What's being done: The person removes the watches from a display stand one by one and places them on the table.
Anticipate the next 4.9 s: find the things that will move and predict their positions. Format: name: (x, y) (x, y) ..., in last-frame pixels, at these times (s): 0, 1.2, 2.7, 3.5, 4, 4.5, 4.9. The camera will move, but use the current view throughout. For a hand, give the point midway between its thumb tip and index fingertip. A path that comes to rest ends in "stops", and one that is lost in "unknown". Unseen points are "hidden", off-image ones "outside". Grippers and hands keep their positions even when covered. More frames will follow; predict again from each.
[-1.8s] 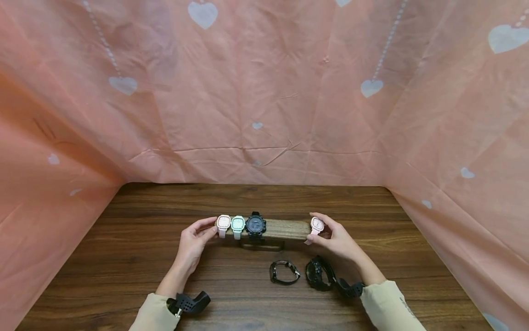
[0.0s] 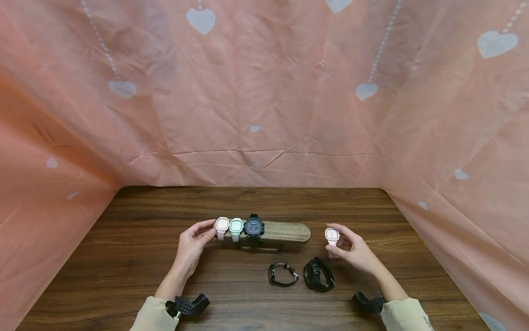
dusty pink digital watch: (332, 236) (346, 253) (344, 271) (345, 275) (345, 275) (345, 275) hidden
right hand: (332, 237) (346, 253) (346, 271) (341, 252) (330, 239) (315, 231) (309, 230)

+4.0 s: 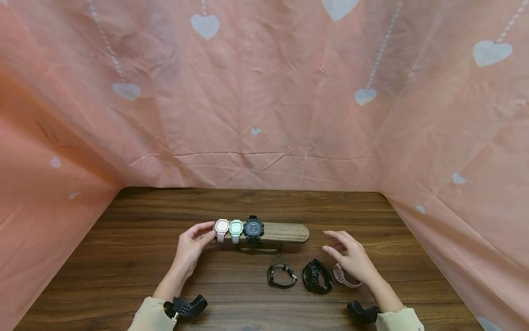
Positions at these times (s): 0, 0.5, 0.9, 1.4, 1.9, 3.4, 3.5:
left hand: (220, 228) (219, 228) (220, 228) (217, 229) (215, 226) (231, 231) (231, 230)
right hand: (328, 241) (314, 233) (308, 232) (304, 232) stops

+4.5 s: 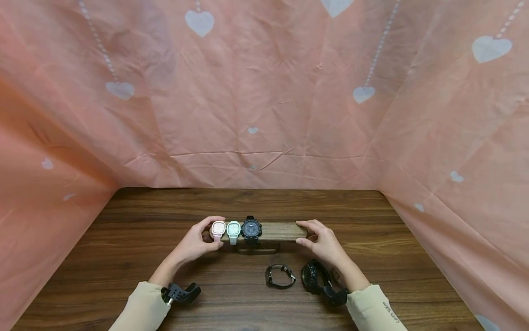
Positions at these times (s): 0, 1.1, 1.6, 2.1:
light pink digital watch: (218, 230) (205, 235) (198, 241) (200, 252)
left hand: (228, 232) (217, 238) (209, 242) (210, 254)

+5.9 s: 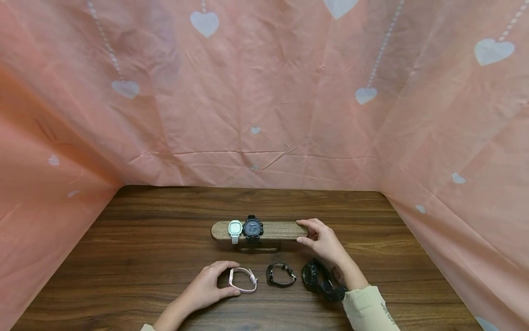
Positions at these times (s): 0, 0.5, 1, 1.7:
left hand: (245, 279) (238, 259) (228, 244) (235, 230)

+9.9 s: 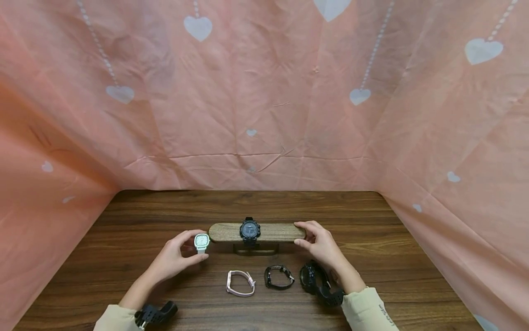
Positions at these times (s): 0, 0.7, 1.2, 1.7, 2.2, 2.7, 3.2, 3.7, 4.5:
mint green digital watch: (202, 243) (201, 252) (204, 261) (208, 268) (210, 273) (207, 277) (202, 279) stops
left hand: (211, 245) (212, 255) (215, 264) (218, 272) (221, 276) (217, 280) (209, 280) stops

